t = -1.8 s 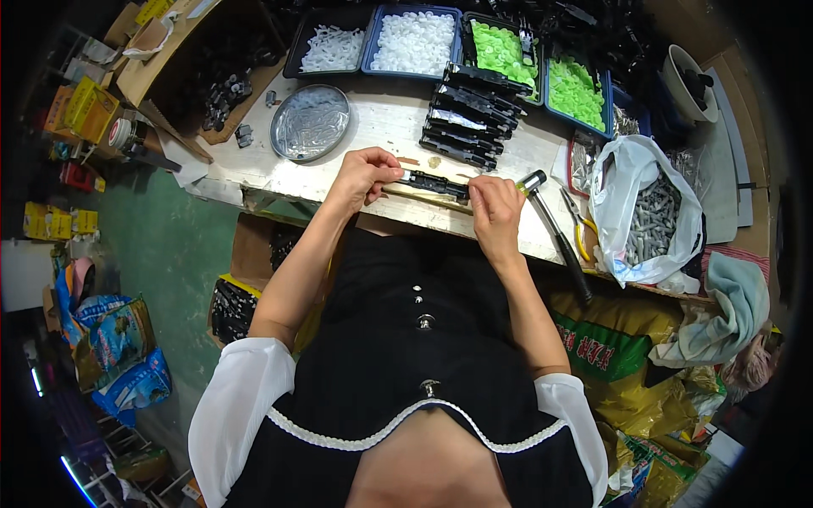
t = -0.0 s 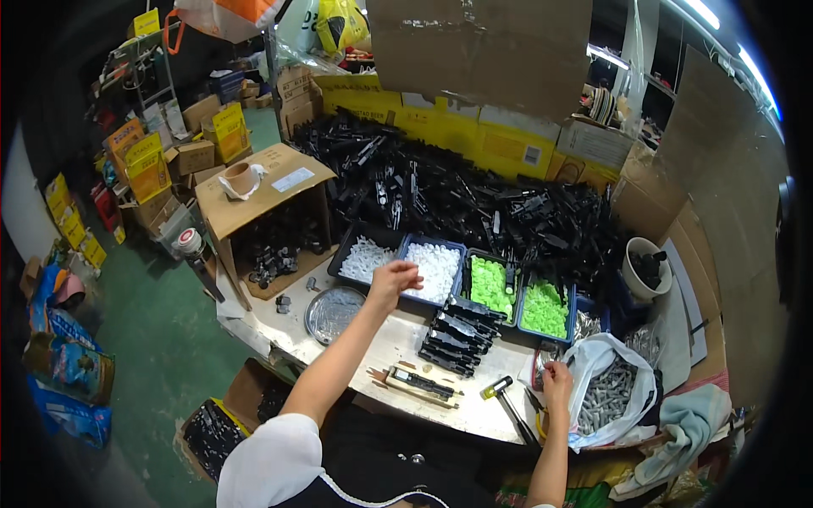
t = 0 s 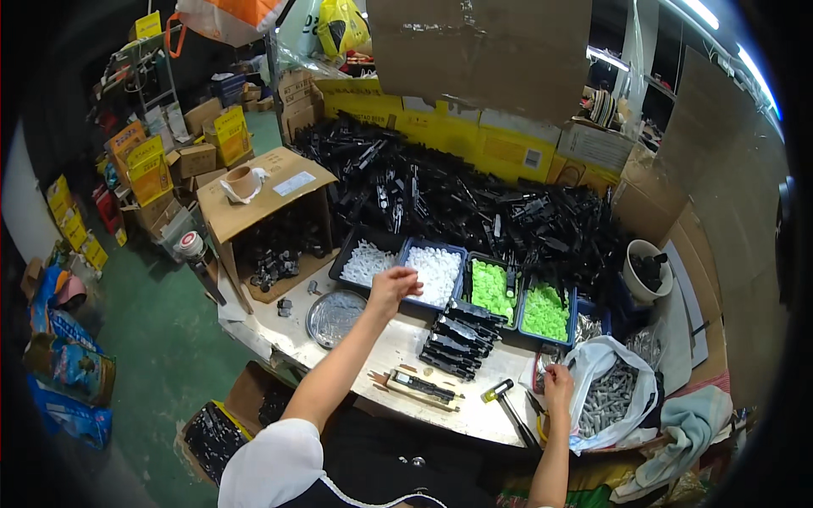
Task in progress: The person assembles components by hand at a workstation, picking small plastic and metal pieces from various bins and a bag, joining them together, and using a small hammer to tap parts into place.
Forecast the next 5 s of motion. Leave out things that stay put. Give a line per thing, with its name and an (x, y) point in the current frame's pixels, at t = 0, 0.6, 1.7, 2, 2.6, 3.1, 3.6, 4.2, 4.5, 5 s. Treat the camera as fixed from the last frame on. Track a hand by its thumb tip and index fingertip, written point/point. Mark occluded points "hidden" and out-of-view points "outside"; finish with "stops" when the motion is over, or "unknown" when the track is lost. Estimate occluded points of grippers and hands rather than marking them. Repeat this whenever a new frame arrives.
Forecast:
small white plastic gear: (419, 284) (410, 341) (456, 396) (452, 397) (444, 398) (448, 400) (436, 403) hidden hidden hidden
thin metal pin: hidden hidden (460, 391) (459, 392) (457, 394) (455, 395) (440, 402) hidden hidden hidden
left hand: (414, 275)/(414, 271) (404, 337)/(408, 327) (452, 400)/(460, 397) (446, 401)/(454, 397) (443, 401)/(449, 393) (439, 401)/(447, 397) (433, 404)/(441, 395) (405, 373)/(410, 368) (405, 375)/(413, 368) (412, 377)/(409, 372)
right hand: (550, 374)/(549, 370) (548, 373)/(548, 371) (462, 384)/(461, 383) (457, 387)/(457, 385) (450, 387)/(451, 385) (462, 386)/(460, 384) (443, 406)/(445, 400) (435, 390)/(436, 388) (421, 384)/(422, 382) (425, 382)/(426, 380)

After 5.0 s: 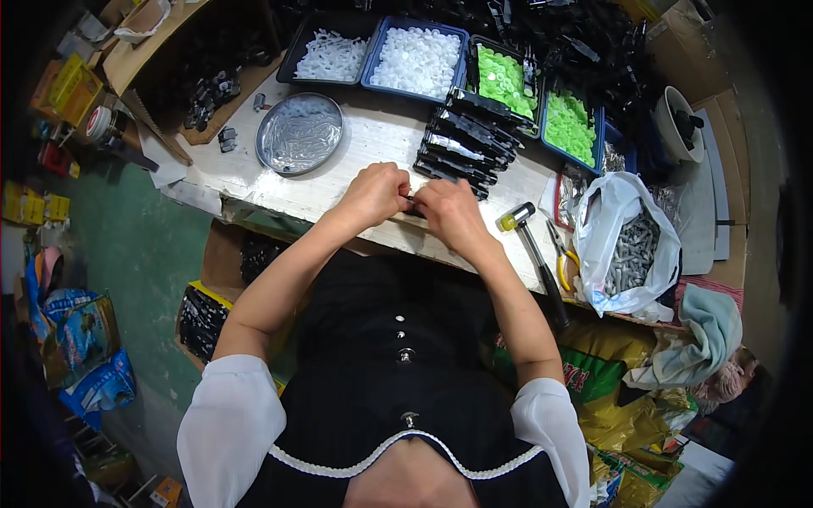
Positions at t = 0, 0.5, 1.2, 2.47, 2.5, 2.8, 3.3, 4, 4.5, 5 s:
small green plastic gear: hidden hidden hidden hidden hidden hidden hidden (441, 229) (442, 234) (438, 213)
left hand: (405, 201)/(401, 193) (398, 208)/(390, 194) (401, 209)/(393, 198) (483, 82)/(483, 79) (482, 76)/(483, 71) (483, 74)/(485, 74) (494, 69)/(501, 63) (438, 230)/(441, 224) (432, 233)/(438, 229) (426, 212)/(429, 207)
right hand: (424, 206)/(425, 204) (493, 236)/(497, 233) (506, 227)/(507, 223) (504, 226)/(509, 226) (503, 228)/(507, 228) (503, 232)/(507, 231) (506, 228)/(509, 227) (465, 208)/(467, 202) (444, 218)/(446, 214) (448, 224)/(452, 220)

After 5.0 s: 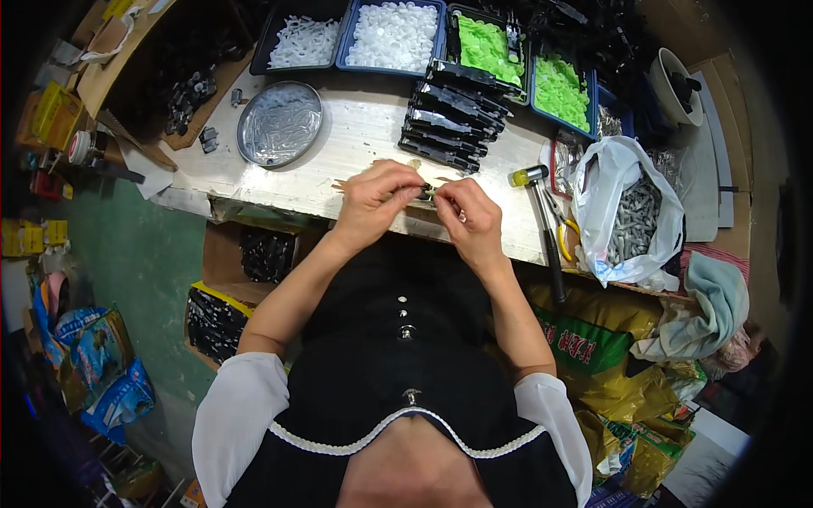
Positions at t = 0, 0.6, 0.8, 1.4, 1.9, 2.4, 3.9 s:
left hand: (414, 190)/(417, 184) (401, 198)/(404, 178) (403, 193)/(406, 178) (395, 194)/(404, 180) (411, 191)/(416, 176) (551, 99)/(553, 98) (456, 181)/(465, 181)
right hand: (439, 200)/(442, 195) (419, 194)/(417, 191) (427, 194)/(423, 188) (430, 200)/(423, 191) (491, 185)/(490, 176) (562, 175)/(560, 173) (550, 173)/(549, 166)

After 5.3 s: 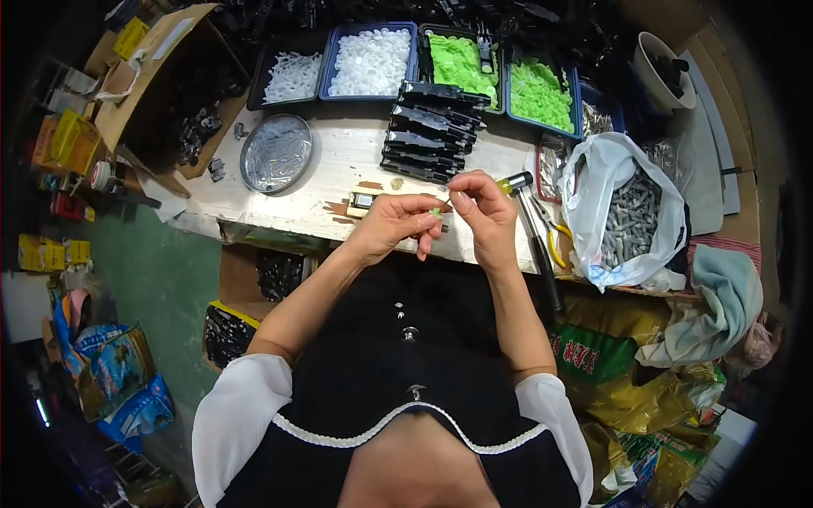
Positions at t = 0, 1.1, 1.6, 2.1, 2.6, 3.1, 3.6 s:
small green plastic gear: (436, 212) (425, 203) (426, 209) (420, 196) (401, 195) (408, 209) (412, 204)
thin metal pin: (446, 203) (434, 196) (429, 203) (424, 190) (404, 189) (411, 191) (418, 194)
left hand: (434, 219)/(447, 209) (420, 209)/(430, 201) (421, 215)/(430, 208) (412, 199)/(420, 193) (393, 200)/(402, 192) (398, 212)/(407, 210) (403, 210)/(412, 197)
right hand: (454, 198)/(453, 190) (441, 189)/(441, 187) (436, 195)/(436, 194) (429, 180)/(429, 177) (409, 179)/(409, 178) (412, 199)/(411, 196) (427, 184)/(425, 181)

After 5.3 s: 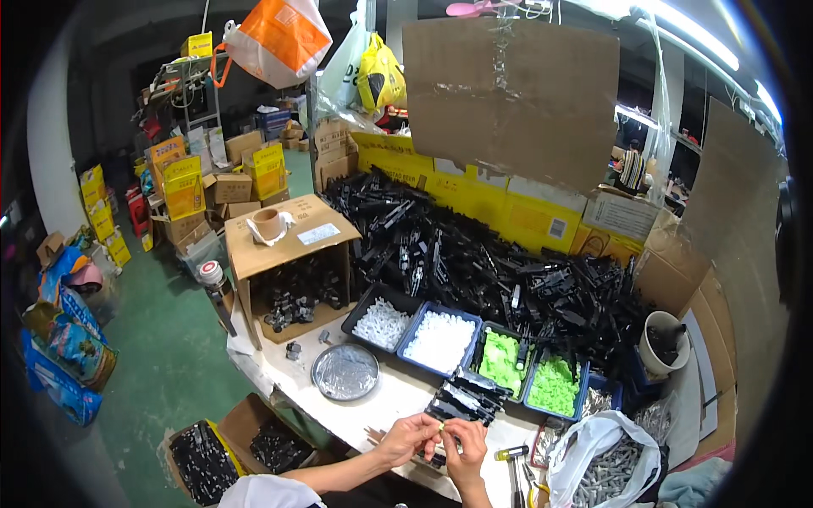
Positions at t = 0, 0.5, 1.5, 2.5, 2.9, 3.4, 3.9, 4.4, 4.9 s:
small green plastic gear: (441, 428) (440, 430) (441, 443) (419, 443) (412, 443) (415, 446) stops
left hand: (433, 426)/(439, 429) (429, 426)/(435, 429) (430, 442)/(436, 444) (408, 432)/(410, 428) (405, 444)/(406, 439) (408, 450)/(408, 447) (414, 449)/(417, 439) (418, 455)/(417, 452) (417, 452)/(419, 448)
right hand: (443, 432)/(448, 431) (439, 432)/(444, 432) (445, 448)/(449, 447) (451, 456)/(455, 451) (431, 454)/(433, 453) (422, 451)/(424, 450) (462, 449)/(462, 447) (588, 469)/(593, 465) (580, 474)/(585, 470)

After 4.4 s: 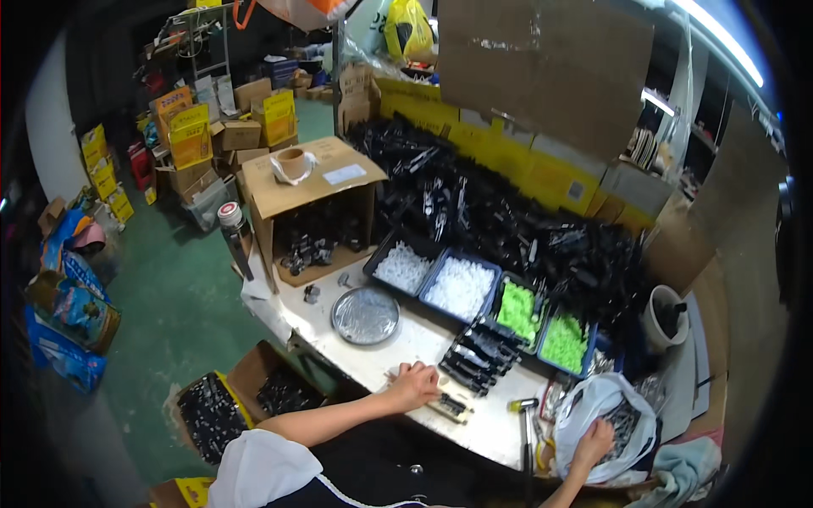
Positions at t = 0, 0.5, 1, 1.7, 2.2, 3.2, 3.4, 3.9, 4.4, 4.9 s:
left hand: (435, 398)/(434, 395) (435, 395)/(437, 391) (433, 398)/(435, 393) (433, 394)/(434, 391) (432, 391)/(432, 388) (437, 262)/(440, 258) (454, 286)/(454, 280) (457, 285)/(450, 287) (427, 251)/(429, 248) (420, 256)/(426, 254)
right hand: (591, 424)/(595, 421) (581, 430)/(585, 426) (581, 435)/(586, 430) (581, 440)/(585, 433) (586, 434)/(591, 427) (595, 428)/(604, 423) (592, 429)/(600, 423) (590, 433)/(598, 428) (594, 425)/(601, 419) (595, 429)/(602, 423)

